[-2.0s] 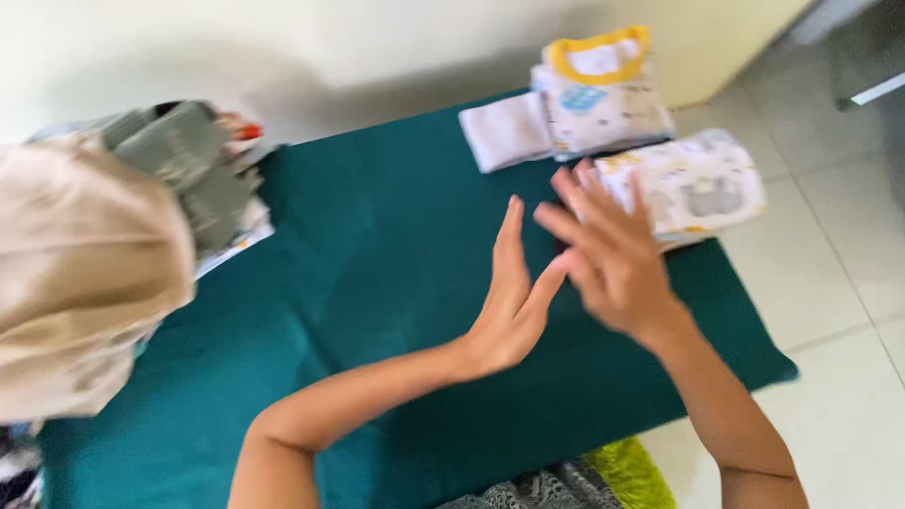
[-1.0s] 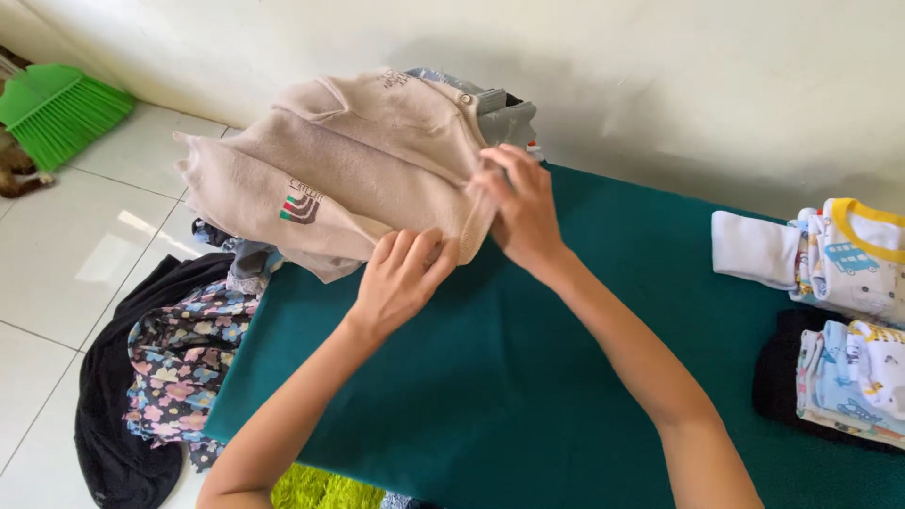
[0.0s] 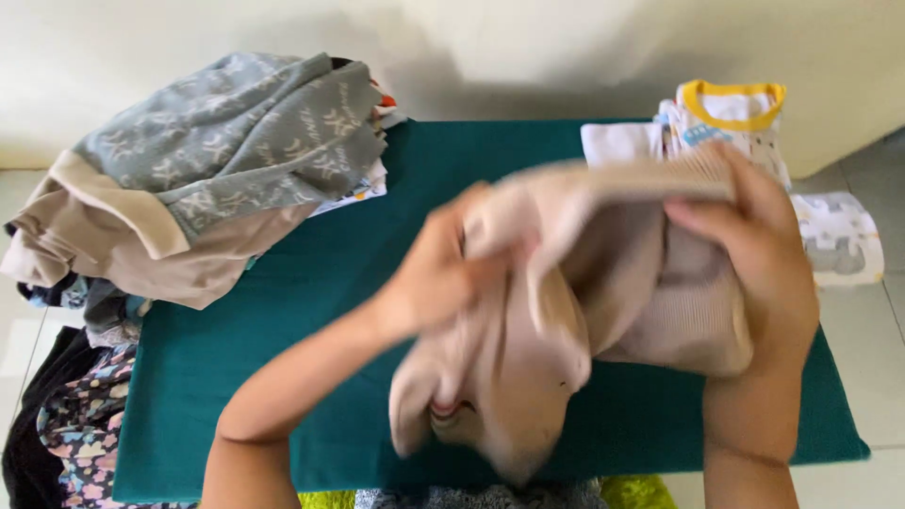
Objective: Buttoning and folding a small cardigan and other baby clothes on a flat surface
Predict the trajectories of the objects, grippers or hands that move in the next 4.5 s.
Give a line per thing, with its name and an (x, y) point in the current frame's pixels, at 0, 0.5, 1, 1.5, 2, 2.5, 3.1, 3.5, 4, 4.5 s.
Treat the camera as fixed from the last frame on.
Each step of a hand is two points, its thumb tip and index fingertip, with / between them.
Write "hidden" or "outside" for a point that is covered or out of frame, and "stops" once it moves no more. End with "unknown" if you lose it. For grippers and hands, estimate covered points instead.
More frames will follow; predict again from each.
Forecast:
beige knit baby cardigan: (566, 290) (506, 255) (476, 268) (499, 265) (495, 253) (493, 249) (485, 241) (487, 286) (482, 289) (483, 273)
left hand: (526, 253)/(521, 226) (455, 174)/(423, 157) (456, 165)/(443, 132) (468, 168)/(456, 144) (437, 244)/(396, 176) (373, 227)/(377, 192) (414, 272)/(384, 220) (422, 301)/(406, 280) (484, 232)/(466, 209) (482, 184)/(486, 186)
right hand: (674, 209)/(679, 156) (566, 164)/(593, 144) (497, 202)/(507, 172) (604, 240)/(600, 242) (607, 193)/(624, 165) (573, 157)/(592, 145) (538, 281)/(569, 222) (549, 400)/(556, 346) (491, 225)/(493, 219) (492, 188)/(493, 182)

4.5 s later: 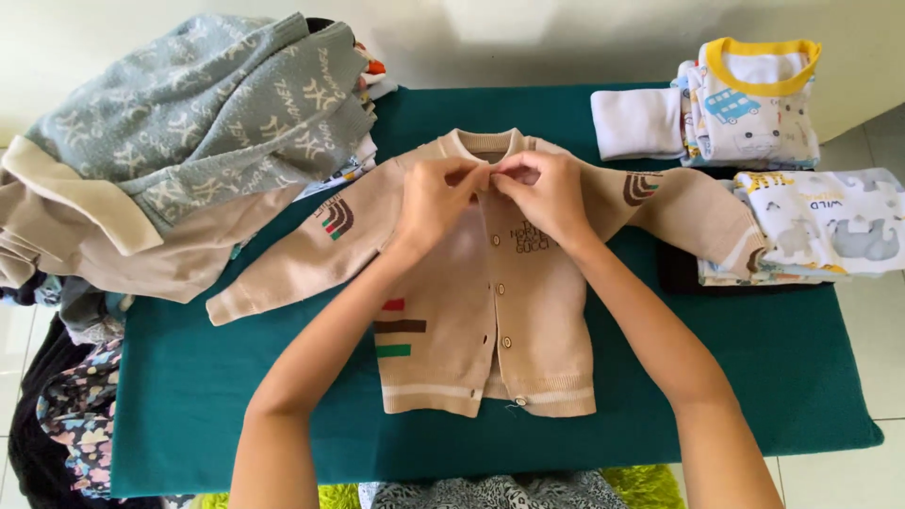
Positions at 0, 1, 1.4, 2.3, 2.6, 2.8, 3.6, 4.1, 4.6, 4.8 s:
left hand: (483, 170)/(488, 172) (479, 200)/(477, 189) (479, 188)/(479, 190) (481, 243)/(476, 245) (476, 244)/(478, 235) (472, 242)/(478, 232) (483, 252)/(469, 220) (508, 284)/(469, 251) (464, 260)/(468, 262) (465, 259)/(469, 260)
right hand: (495, 173)/(496, 166) (484, 191)/(484, 186) (502, 183)/(496, 182) (491, 254)/(495, 243) (493, 244)/(496, 245) (491, 243)/(496, 243) (495, 240)/(498, 241) (515, 241)/(511, 225) (485, 285)/(489, 280) (482, 291)/(484, 280)

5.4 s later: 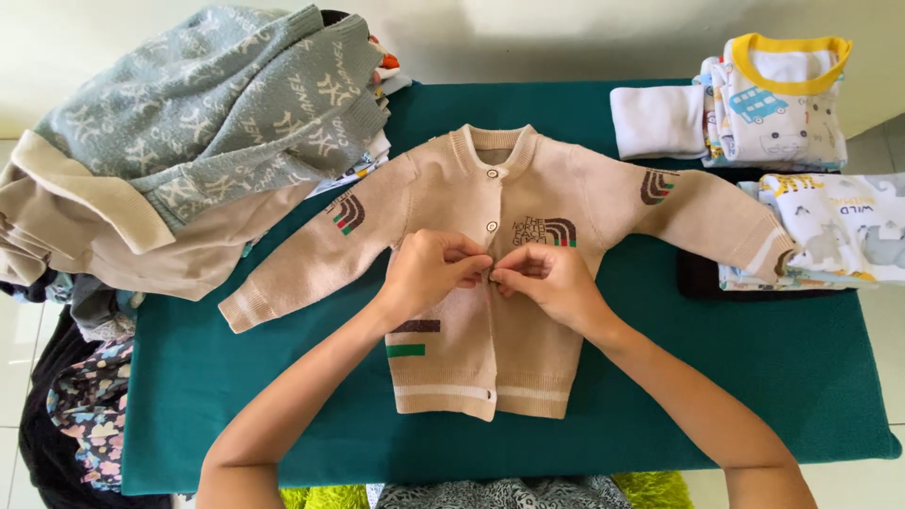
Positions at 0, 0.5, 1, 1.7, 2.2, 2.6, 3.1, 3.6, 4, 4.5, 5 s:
beige knit baby cardigan: (489, 269) (489, 270) (493, 261) (494, 246) (492, 244) (491, 243) (489, 246) (495, 245) (494, 244) (495, 231) (498, 233)
left hand: (485, 261)/(485, 261) (488, 272)/(469, 237) (499, 294)/(512, 268) (503, 210)/(501, 192) (496, 193)/(498, 193) (474, 235)/(471, 214) (455, 263)/(456, 252) (478, 223)/(481, 199) (484, 204)/(474, 175) (488, 158)/(476, 118) (496, 170)/(466, 145)
right hand: (500, 276)/(498, 273) (506, 272)/(499, 265) (518, 255)/(517, 258) (521, 192)/(513, 183) (518, 192)/(507, 189) (517, 223)/(512, 212) (463, 273)/(470, 259) (499, 223)/(495, 221) (502, 209)/(498, 209) (518, 155)/(520, 151) (509, 169)/(499, 166)

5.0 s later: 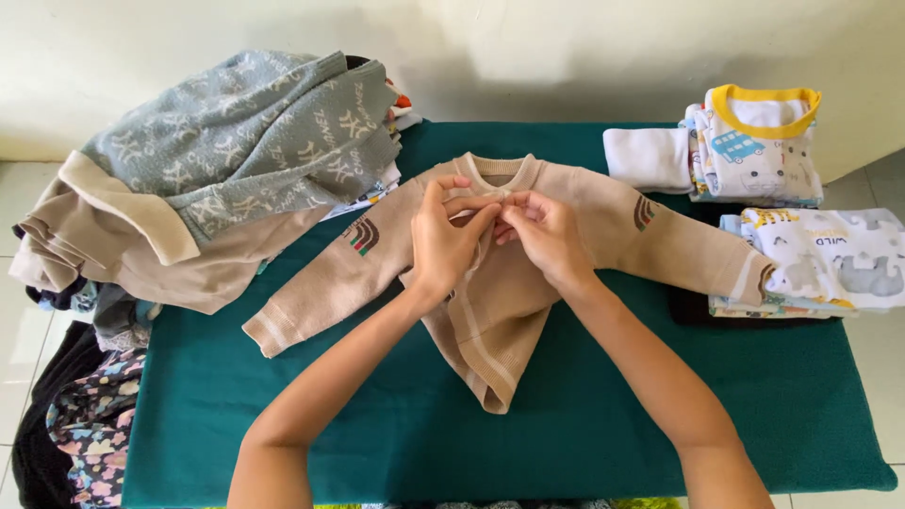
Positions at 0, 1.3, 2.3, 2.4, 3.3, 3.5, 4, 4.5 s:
left hand: (494, 208)/(467, 185) (505, 234)/(472, 207) (467, 226)/(474, 213) (463, 221)/(468, 207) (482, 234)/(475, 223) (475, 232)/(470, 212) (491, 241)/(474, 218) (490, 237)/(459, 229)
right hand: (506, 207)/(496, 204) (505, 203)/(497, 203) (505, 251)/(500, 235) (506, 249)/(494, 237) (504, 235)/(501, 224) (504, 232)/(499, 222) (496, 233)/(494, 226) (499, 233)/(492, 234)

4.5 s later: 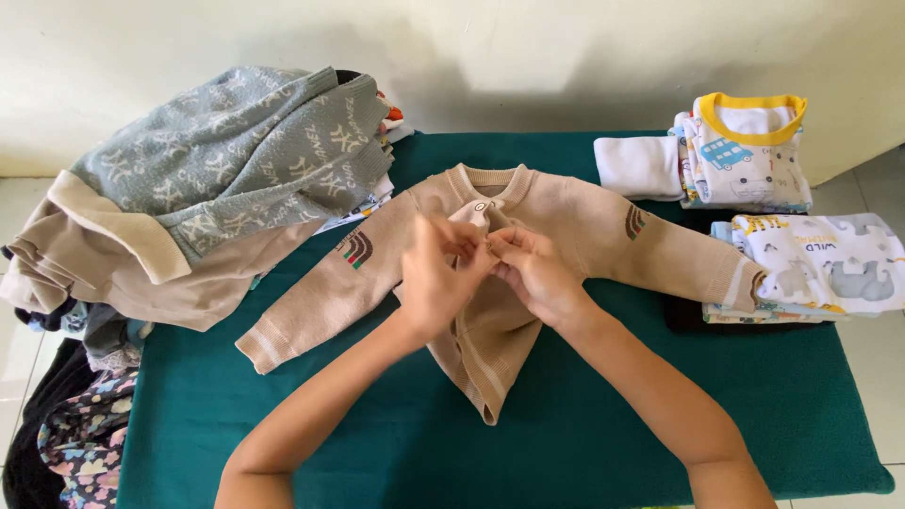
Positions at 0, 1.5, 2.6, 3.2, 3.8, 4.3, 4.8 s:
beige knit baby cardigan: (489, 276) (484, 226) (505, 292) (472, 268) (503, 251) (502, 284) (495, 282)
left hand: (488, 243)/(457, 236) (368, 210)/(404, 181) (535, 218)/(520, 197) (471, 123)/(493, 129) (400, 320)/(372, 309) (436, 197)/(399, 209) (443, 216)/(440, 170)
right hand: (497, 239)/(490, 240) (589, 186)/(568, 174) (573, 292)/(566, 259) (472, 330)/(455, 297) (608, 285)/(571, 263) (554, 191)/(558, 156) (538, 170)/(530, 164)

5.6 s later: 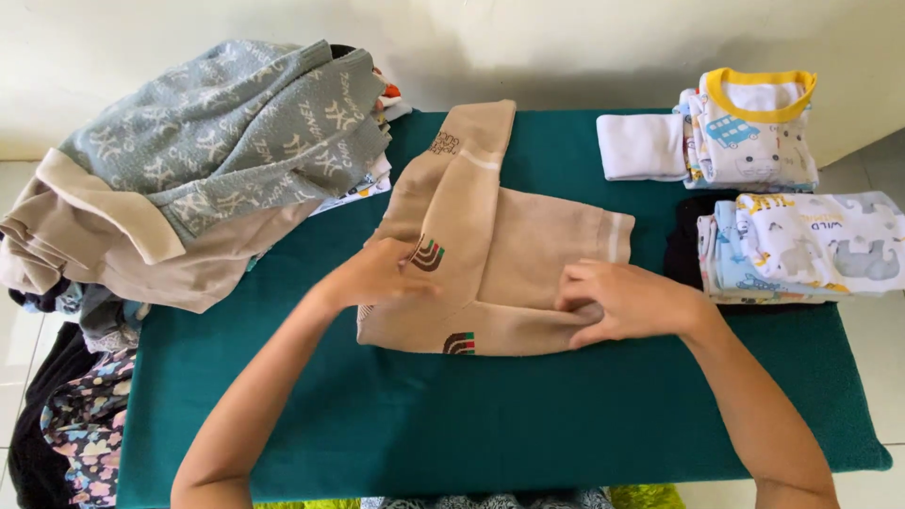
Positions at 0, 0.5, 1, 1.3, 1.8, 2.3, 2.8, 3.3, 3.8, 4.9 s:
beige knit baby cardigan: (488, 269) (498, 291) (499, 287) (499, 253) (493, 263) stops
left hand: (433, 292)/(426, 266) (373, 303)/(379, 309) (433, 180)/(435, 140) (434, 155)/(444, 89) (466, 230)/(433, 176) (476, 279)/(464, 222) (414, 263)/(400, 240) (406, 264)/(380, 217) (418, 368)/(440, 355) (408, 395)/(453, 350)
right hand: (574, 348)/(566, 312) (597, 280)/(607, 273) (576, 198)/(587, 196) (569, 162)/(581, 159) (521, 241)/(545, 182) (491, 294)/(510, 234) (509, 259)/(525, 199) (440, 222)/(435, 170) (405, 268)/(372, 233) (587, 279)/(625, 230)

